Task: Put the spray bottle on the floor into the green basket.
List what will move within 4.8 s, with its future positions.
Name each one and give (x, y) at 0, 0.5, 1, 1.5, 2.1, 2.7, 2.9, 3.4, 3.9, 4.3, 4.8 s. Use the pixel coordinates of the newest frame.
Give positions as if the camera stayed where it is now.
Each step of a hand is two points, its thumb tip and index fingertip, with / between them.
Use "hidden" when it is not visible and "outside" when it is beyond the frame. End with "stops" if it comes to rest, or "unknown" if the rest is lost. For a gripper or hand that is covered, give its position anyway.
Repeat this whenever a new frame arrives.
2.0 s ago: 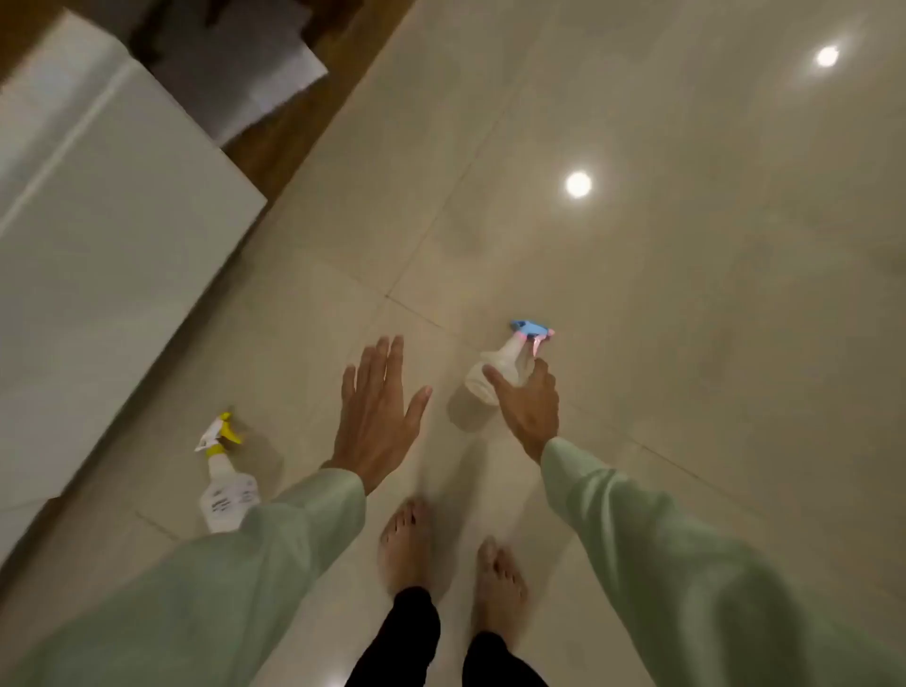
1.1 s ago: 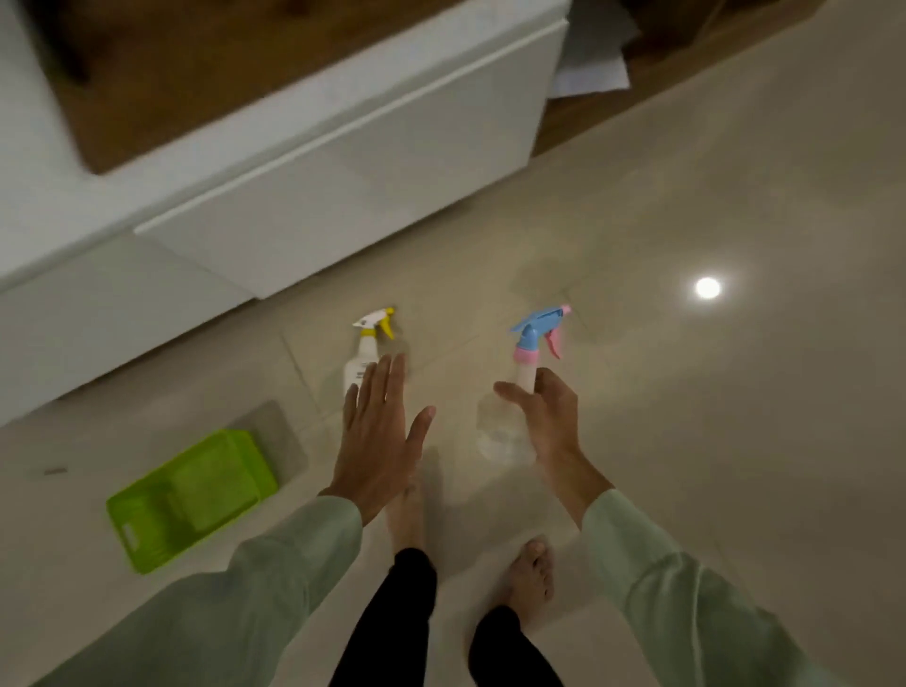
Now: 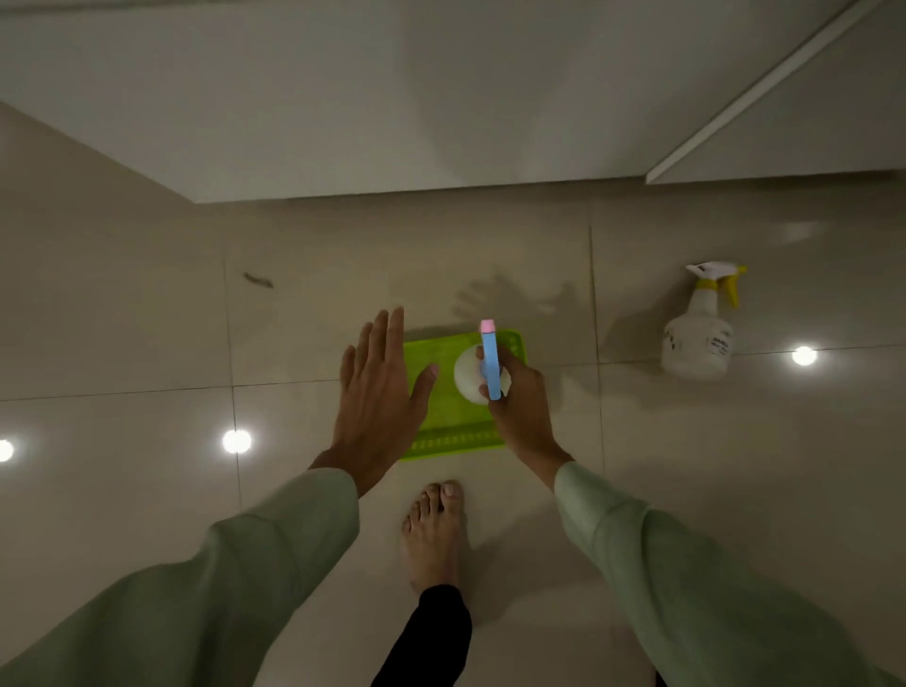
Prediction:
spray bottle with yellow and white trigger: (701, 330) (701, 330) (701, 330) (704, 323) (590, 358) (387, 390) (388, 384) (396, 380) stops
left hand: (434, 361)/(394, 308) (442, 363)/(412, 306) (658, 341)/(660, 265) (653, 333)/(654, 270) (437, 396)/(392, 305) (317, 416)/(292, 353) (323, 424)/(304, 367) (295, 443)/(286, 361) unknown
right hand: (489, 389)/(481, 362) (521, 415)/(516, 350) (681, 339)/(762, 316) (671, 324)/(708, 312) (562, 361)/(583, 318) (381, 398)/(383, 372) (385, 396)/(390, 377) (389, 441)/(416, 390) unknown

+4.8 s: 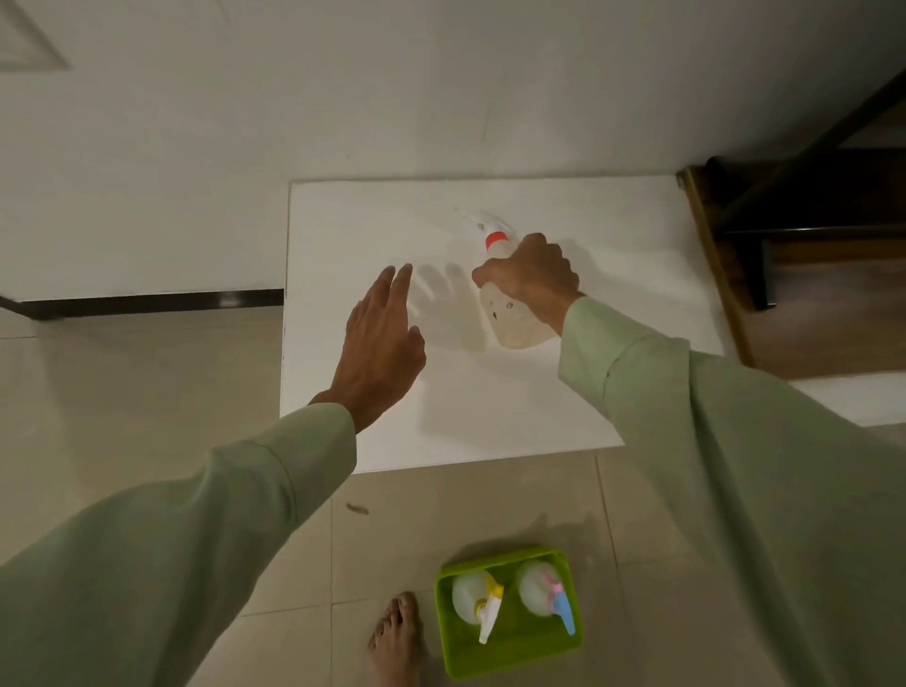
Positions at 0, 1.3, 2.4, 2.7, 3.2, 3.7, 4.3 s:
spray bottle with blue and pink trigger: (544, 591) (544, 591) (548, 608) stops
spray bottle with yellow and white trigger: (478, 599) (478, 599) (481, 614) (480, 618) (486, 639) (482, 631) (478, 630)
spray bottle with red collar and white trigger: (510, 288) (530, 657) (521, 654) stops
left hand: (409, 327)/(402, 264) (480, 684)/(471, 625) (484, 622)/(473, 614) (481, 618)/(470, 614) (479, 636)/(461, 632) (485, 627)/(466, 618) (482, 626)/(463, 623)
right hand: (472, 277)/(511, 262) (519, 658)/(534, 632) (558, 617)/(561, 596) (561, 609)/(565, 620) (516, 669)/(520, 649) (517, 651)/(527, 662) (508, 661)/(530, 660)

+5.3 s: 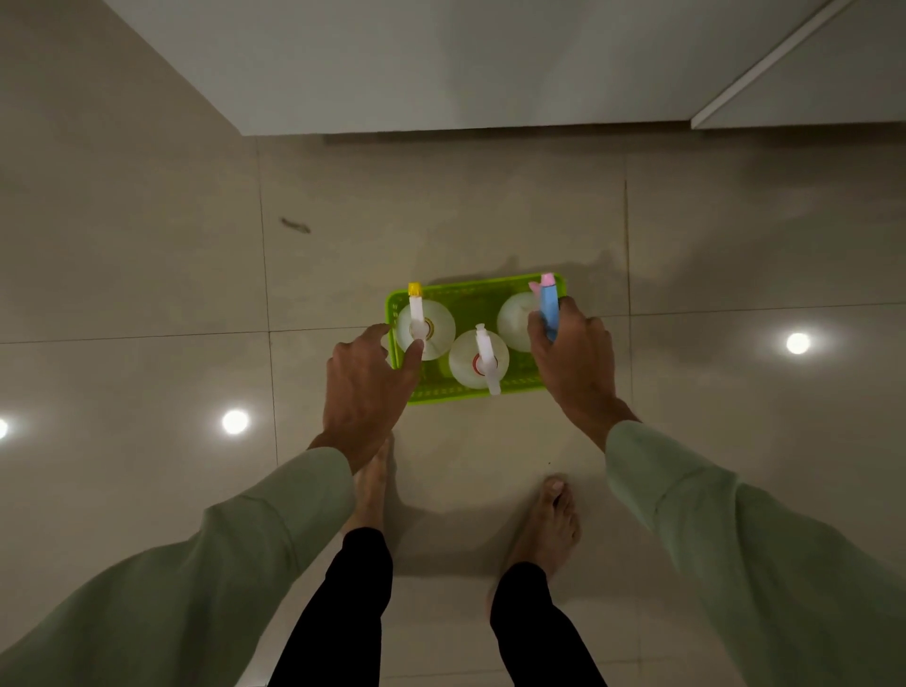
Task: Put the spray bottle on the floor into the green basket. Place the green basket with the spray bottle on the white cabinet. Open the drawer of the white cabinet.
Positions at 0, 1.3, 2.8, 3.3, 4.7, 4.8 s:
spray bottle with blue and pink trigger: (528, 319) (567, 270) outside outside stops
spray bottle with yellow and white trigger: (423, 326) (415, 276) outside outside stops
spray bottle with red collar and white trigger: (480, 360) (490, 322) outside outside stops
green plastic basket: (477, 337) (490, 298) outside outside stops
white cabinet drawer: (467, 62) (467, 62) (467, 62) (467, 62) (501, 103) (511, 112)
left hand: (421, 336)/(387, 321) (368, 339)/(373, 289) outside (337, 49)/(363, 88) (422, 215)/(424, 143) (429, 245)/(440, 163)
right hand: (537, 312)/(555, 316) (607, 336)/(588, 307) outside (583, 44)/(536, 80) (563, 205)/(534, 147) (593, 252)/(548, 172)

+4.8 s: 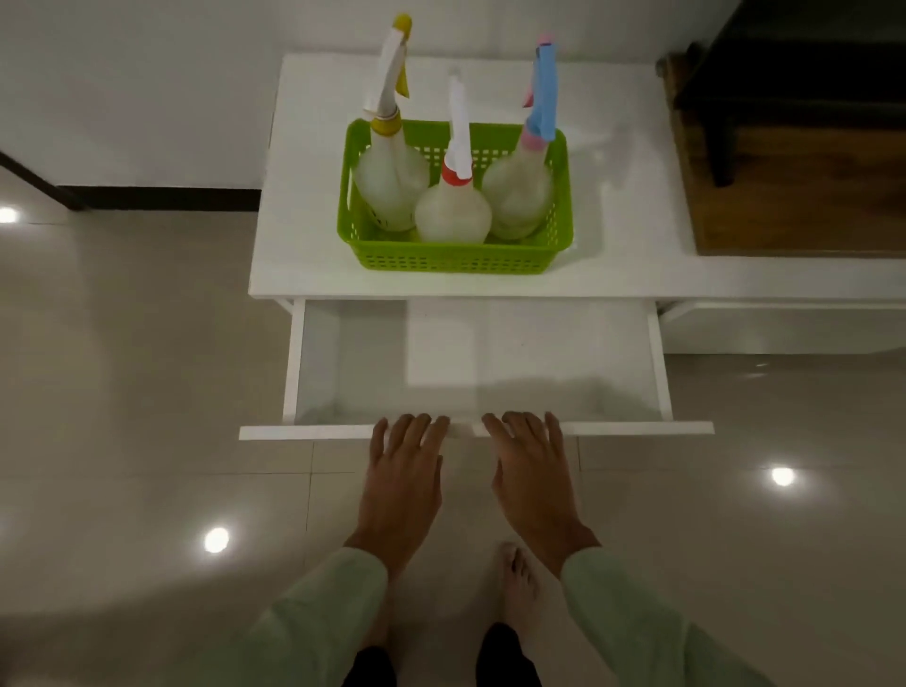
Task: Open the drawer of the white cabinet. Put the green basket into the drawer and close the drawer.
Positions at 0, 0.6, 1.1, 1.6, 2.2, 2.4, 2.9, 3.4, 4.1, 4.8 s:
spray bottle with blue and pink trigger: (522, 174) (522, 174) (519, 170) (542, 230) (541, 389) (530, 386) (521, 386) (519, 391) (519, 376) hidden
spray bottle with yellow and white trigger: (391, 163) (391, 163) (387, 162) (389, 226) (420, 380) (422, 381) (431, 383) (432, 387) (436, 371) hidden
spray bottle with red collar and white trigger: (454, 200) (454, 200) (450, 201) (463, 275) (477, 425) (474, 420) (475, 415) (475, 419) (477, 403) (474, 304)
green plastic basket: (454, 200) (454, 200) (452, 195) (464, 255) (480, 407) (476, 403) (476, 401) (476, 403) (479, 386) (496, 308)
white cabinet drawer: (476, 392) (472, 417) (472, 417) (472, 417) (472, 417) (472, 417) (472, 417) (472, 417) (475, 405) (475, 325)
left hand: (435, 463)/(442, 425) (423, 394)/(420, 365) (370, 204)/(336, 171) (340, 297)/(344, 246) (380, 440)/(385, 413) (393, 432)/(389, 413) (409, 416)/(403, 409) (412, 428)/(390, 395) (435, 499)/(449, 468) (443, 332)/(449, 276)
right hand: (512, 466)/(492, 425) (503, 385)/(509, 354) (534, 218)/(543, 193) (584, 300)/(559, 262) (580, 450)/(563, 416) (567, 433)/(554, 407) (551, 408)/(543, 399) (553, 418)/(565, 399) (542, 490)/(519, 471) (528, 337)/(515, 271)

